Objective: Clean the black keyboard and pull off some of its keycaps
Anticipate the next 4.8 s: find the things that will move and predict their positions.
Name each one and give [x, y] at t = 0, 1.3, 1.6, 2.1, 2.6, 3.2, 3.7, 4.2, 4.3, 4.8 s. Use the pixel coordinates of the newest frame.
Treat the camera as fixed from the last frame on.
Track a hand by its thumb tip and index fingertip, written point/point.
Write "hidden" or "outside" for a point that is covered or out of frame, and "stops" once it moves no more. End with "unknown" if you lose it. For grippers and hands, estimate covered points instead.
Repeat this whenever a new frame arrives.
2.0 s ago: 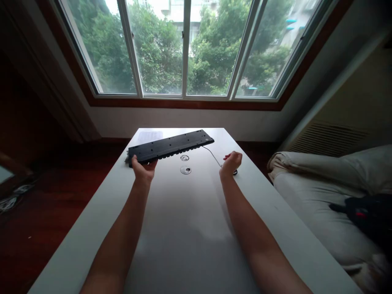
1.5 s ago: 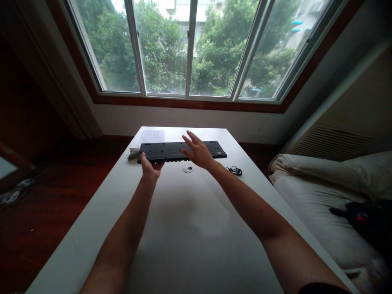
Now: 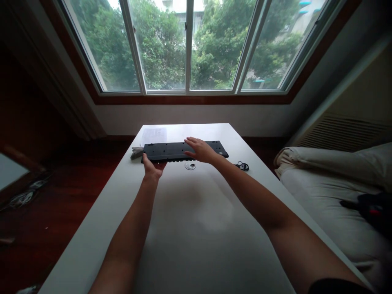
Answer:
black keyboard: [184, 151] [185, 153] [185, 152] [184, 149] [186, 153] [187, 165] [188, 166] stops
left hand: [144, 153]/[154, 150] [148, 156]/[154, 155] [146, 158]/[150, 156] [132, 154]/[141, 148] [147, 151]/[144, 150] [149, 157]/[150, 161] unknown

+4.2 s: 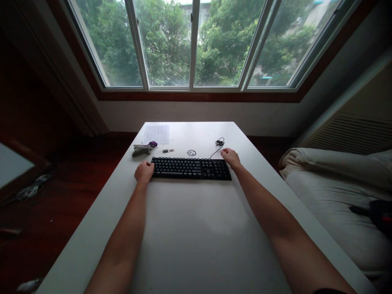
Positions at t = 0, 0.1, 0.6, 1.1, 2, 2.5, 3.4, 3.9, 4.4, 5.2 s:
gray cloth: [141, 151] [141, 151] [141, 151] [149, 149] [171, 160] [162, 166] [159, 158] [142, 150] [148, 151] [148, 151]
small wooden-handled brush: [141, 145] [141, 145] [141, 145] [141, 145] [141, 145] [141, 145] [141, 145] [141, 145] [144, 145] [150, 144]
left hand: [152, 164]/[151, 166] [152, 163]/[151, 165] [147, 157]/[144, 151] [147, 153]/[148, 149] [165, 153]/[164, 156] [159, 161]/[158, 164] [162, 167]/[162, 164] [137, 156]/[139, 154] unknown

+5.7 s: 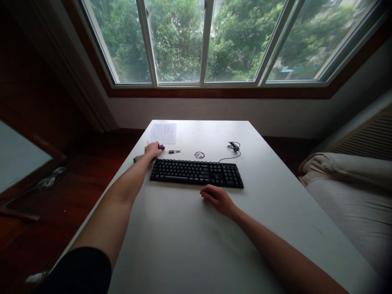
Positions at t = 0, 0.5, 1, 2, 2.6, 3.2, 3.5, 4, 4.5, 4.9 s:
purple cloth: [161, 147] [163, 149] [165, 145] [192, 173] stops
left hand: [162, 150]/[159, 148] [161, 145]/[161, 141] [163, 145]/[163, 144] [186, 160]/[193, 164] [188, 165]/[188, 163] [187, 168]/[187, 158] [186, 168]/[182, 151] [185, 169]/[189, 166] [187, 169]/[185, 170] [187, 166]/[189, 170]
right hand: [203, 194]/[202, 196] [203, 195]/[202, 196] [203, 195]/[202, 196] [197, 167]/[199, 167] [197, 171]/[196, 166] [197, 176]/[195, 165] [198, 171]/[200, 157] [199, 172]/[197, 169] [198, 172]/[201, 171] [193, 175]/[192, 170]

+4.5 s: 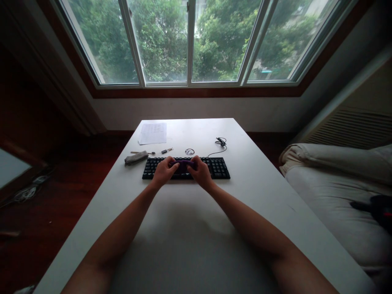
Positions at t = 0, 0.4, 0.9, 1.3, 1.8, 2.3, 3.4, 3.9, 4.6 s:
purple cloth: [183, 166] [181, 165] [181, 164] [158, 157] [148, 163] [161, 169] [169, 163] [192, 160] [160, 161]
left hand: [178, 164]/[176, 166] [178, 160]/[180, 165] [152, 163]/[152, 162] [154, 177]/[149, 164] [153, 177]/[149, 167] [153, 177]/[149, 168] [153, 177]/[151, 166] stops
right hand: [189, 166]/[191, 165] [183, 169]/[183, 164] [182, 165]/[181, 163] [161, 158]/[158, 156] [149, 163]/[148, 164] [163, 172]/[159, 175] [171, 164]/[168, 165] [193, 162]/[190, 161] [162, 160]/[158, 161]

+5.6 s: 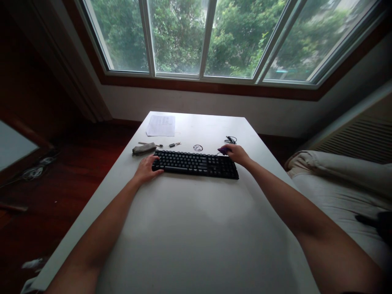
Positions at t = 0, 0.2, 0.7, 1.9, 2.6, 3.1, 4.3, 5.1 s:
purple cloth: [208, 151] [205, 147] [160, 151] [216, 160] [187, 156] [171, 158] [189, 151] [167, 154]

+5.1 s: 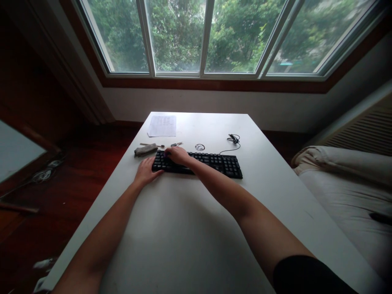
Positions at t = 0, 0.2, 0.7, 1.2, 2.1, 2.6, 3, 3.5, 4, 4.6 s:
purple cloth: [168, 154] [182, 157] [225, 160] [229, 159] [237, 161] [231, 165] [232, 165] [235, 166] [243, 168] [243, 169]
right hand: [168, 156]/[166, 155] [183, 158]/[180, 156] [227, 163]/[226, 162] [229, 158]/[231, 158] [238, 162]/[235, 159] [232, 164]/[232, 163] [232, 164]/[230, 160] [235, 164]/[235, 162] [240, 163]/[243, 164] [240, 163]/[246, 166]

